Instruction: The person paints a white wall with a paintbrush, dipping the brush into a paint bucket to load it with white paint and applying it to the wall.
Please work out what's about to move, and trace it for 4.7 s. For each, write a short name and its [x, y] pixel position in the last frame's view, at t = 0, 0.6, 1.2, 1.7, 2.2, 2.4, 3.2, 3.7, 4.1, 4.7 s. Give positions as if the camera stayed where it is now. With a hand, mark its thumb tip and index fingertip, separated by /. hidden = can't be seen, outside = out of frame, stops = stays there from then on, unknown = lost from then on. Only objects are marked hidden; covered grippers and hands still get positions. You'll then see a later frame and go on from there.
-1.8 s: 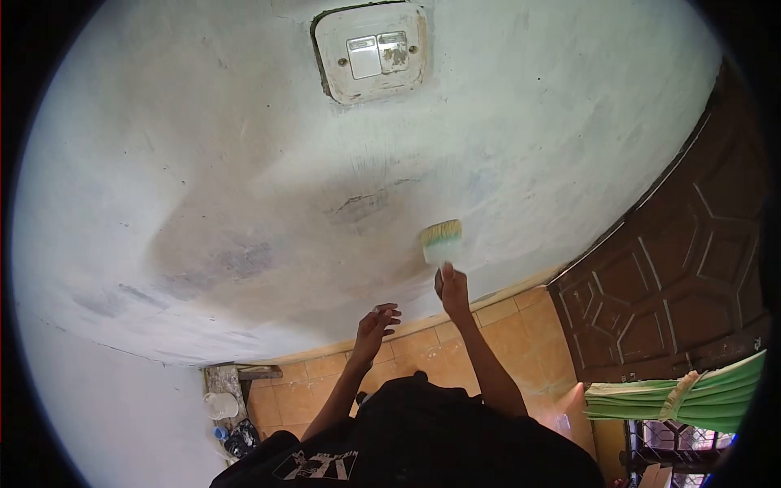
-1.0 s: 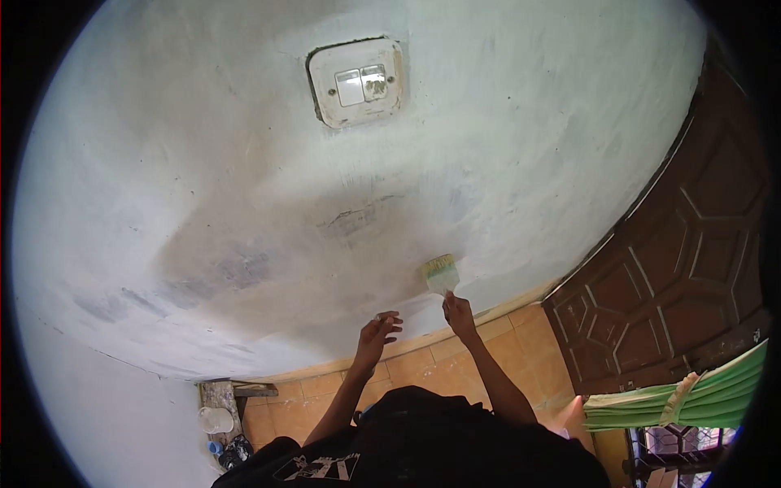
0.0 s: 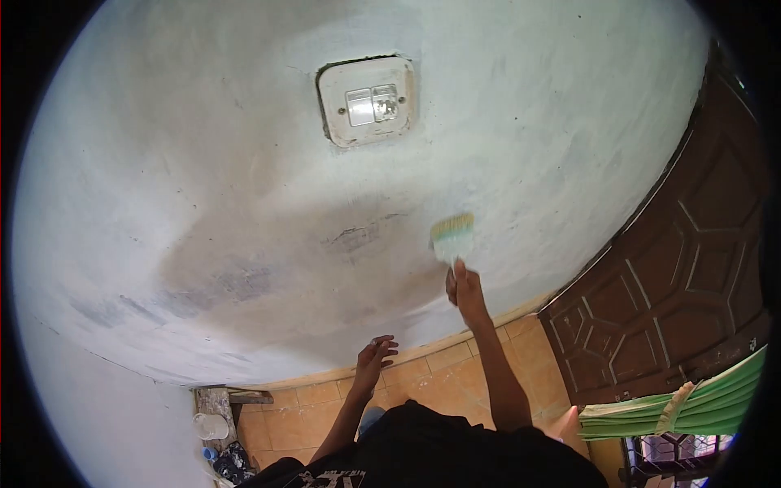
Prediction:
white paintbrush with green and yellow bristles: [454, 244] [436, 283] [452, 288] [460, 273] [455, 282] [453, 306] [451, 310] [468, 253] [438, 329] [471, 256]
left hand: [386, 341]/[393, 338] [357, 363]/[364, 359] [375, 381]/[383, 376] [401, 367]/[407, 362] [397, 361]/[401, 355] [395, 361]/[399, 355] [408, 365]/[411, 360] [406, 366]/[409, 360] [394, 376]/[398, 370] [401, 367]/[405, 361]
right hand: [458, 259]/[455, 288] [440, 297]/[438, 321] [460, 298]/[457, 320] [462, 286]/[459, 308] [456, 293]/[456, 310] [459, 312]/[461, 332] [454, 317]/[451, 328] [475, 274]/[471, 295] [443, 335]/[443, 349] [483, 276]/[477, 300]

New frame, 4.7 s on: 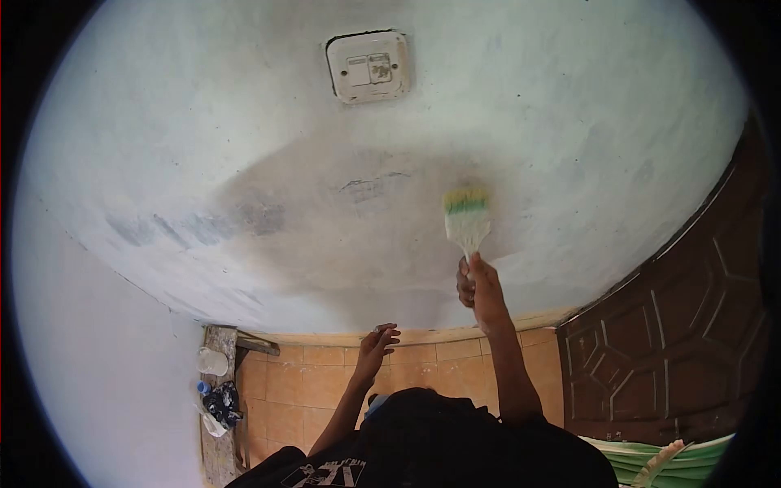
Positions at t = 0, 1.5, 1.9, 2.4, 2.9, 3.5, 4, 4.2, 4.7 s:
white paintbrush with green and yellow bristles: [467, 228] [423, 311] [346, 315] [256, 339] [218, 335] [191, 336] [189, 363] [196, 362] [196, 356]
left hand: [388, 330]/[395, 327] [358, 336]/[364, 331] [298, 341]/[307, 336] [222, 360]/[232, 356] [208, 368]/[217, 364] [184, 371]/[190, 369] [191, 384]/[195, 382] [195, 379]/[197, 378] [196, 370]/[195, 371]
right hand: [475, 250]/[466, 274] [430, 323]/[427, 340] [355, 328]/[356, 346] [260, 353]/[267, 367] [221, 347]/[227, 361] [194, 345]/[201, 355] [190, 365]/[200, 366] [197, 363]/[204, 361] [198, 355]/[201, 351]

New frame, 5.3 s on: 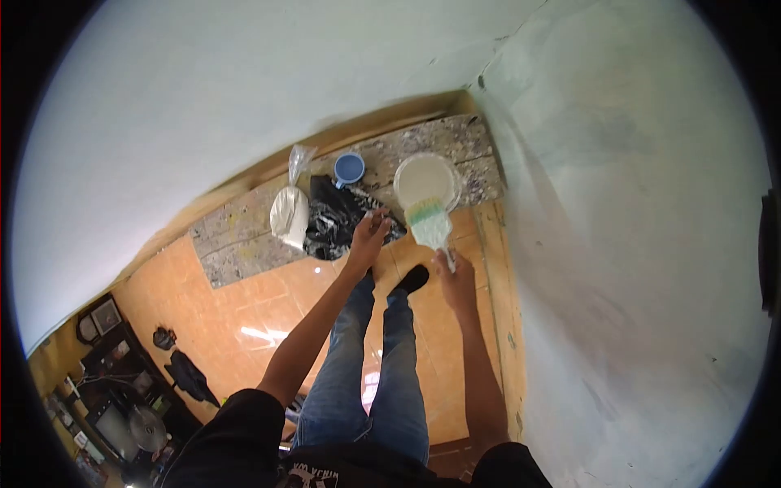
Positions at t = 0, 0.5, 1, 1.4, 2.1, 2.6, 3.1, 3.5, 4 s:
white paintbrush with green and yellow bristles: [432, 229] [429, 287] [514, 432] hidden hidden hidden hidden hidden hidden
left hand: [386, 220]/[387, 213] [382, 299]/[389, 295] [464, 308]/[463, 297] unknown
right hand: [438, 253]/[437, 261] [425, 331]/[429, 319] [481, 462]/[467, 446] unknown

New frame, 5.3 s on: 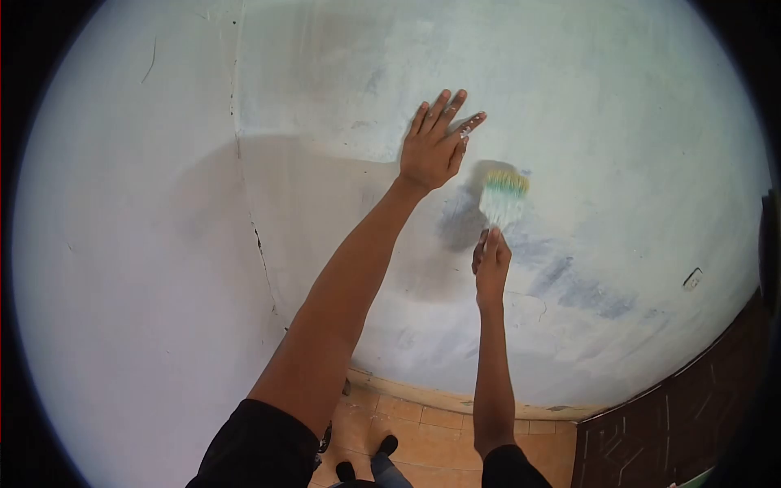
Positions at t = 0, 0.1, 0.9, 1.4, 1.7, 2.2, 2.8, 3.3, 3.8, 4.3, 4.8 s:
white paintbrush with green and yellow bristles: [502, 205] [495, 212] [489, 270] [506, 248] [508, 258] [485, 268] [484, 238] [460, 257] [433, 272] [422, 279] [429, 283]
left hand: [463, 136]/[482, 118] [466, 139]/[483, 118] [480, 43]/[486, 30] [468, 64]/[473, 36] [463, 61]/[467, 38] [451, 58]/[460, 41] stops
right hand: [495, 229]/[481, 246] [491, 237]/[477, 253] [486, 293]/[474, 308] [503, 269]/[489, 283] [505, 280]/[490, 293] [485, 286]/[469, 300] [478, 259]/[463, 269] [458, 277]/[445, 284] [436, 293]/[426, 307] [427, 301]/[422, 313] [431, 303]/[424, 317]

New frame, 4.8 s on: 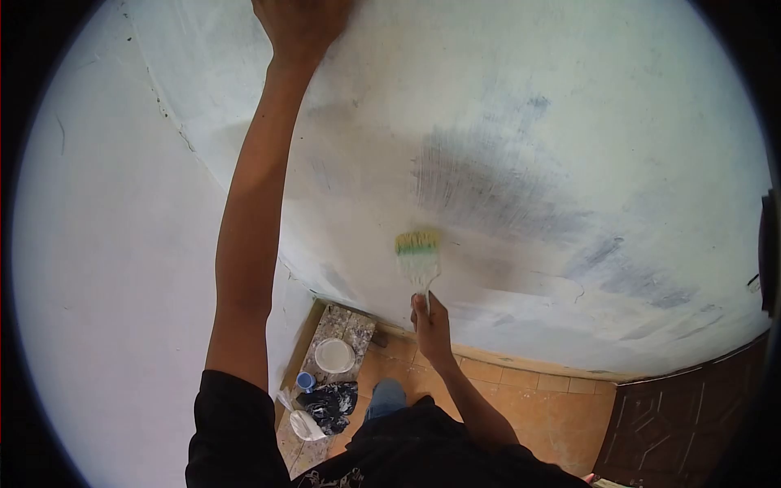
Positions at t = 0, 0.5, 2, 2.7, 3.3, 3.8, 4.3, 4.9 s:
white paintbrush with green and yellow bristles: [420, 265] [416, 268] [520, 208] [482, 269] [486, 287] [482, 286] [460, 285] [510, 294]
right hand: [419, 294]/[414, 308] [414, 297]/[407, 313] [511, 244]/[486, 254] [475, 293]/[458, 309] [485, 305]/[468, 324] [475, 306]/[461, 321] [454, 305]/[445, 321] [506, 320]/[491, 335]

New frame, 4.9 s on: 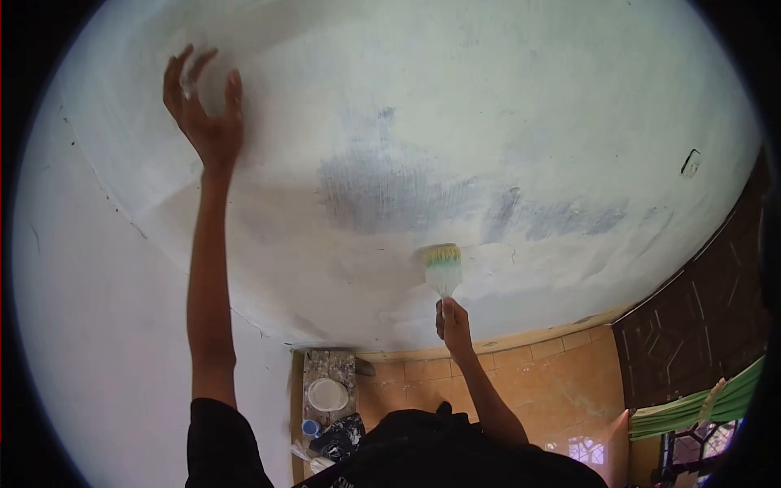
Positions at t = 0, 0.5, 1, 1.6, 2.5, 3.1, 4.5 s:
white paintbrush with green and yellow bristles: [443, 274] [453, 257] [468, 233] [479, 251] [515, 221] [507, 250] [503, 216]
left hand: [237, 69]/[219, 52] [377, 341]/[369, 326] [415, 314]/[415, 301] [414, 300]/[409, 280] [450, 312]/[449, 298] [465, 335]/[465, 324] [454, 348]/[451, 337]
right hand: [448, 298]/[441, 316] [457, 278]/[449, 296] [467, 254]/[461, 276] [480, 270]/[472, 289] [518, 240]/[508, 260] [507, 272]/[500, 288] [509, 237]/[498, 260]

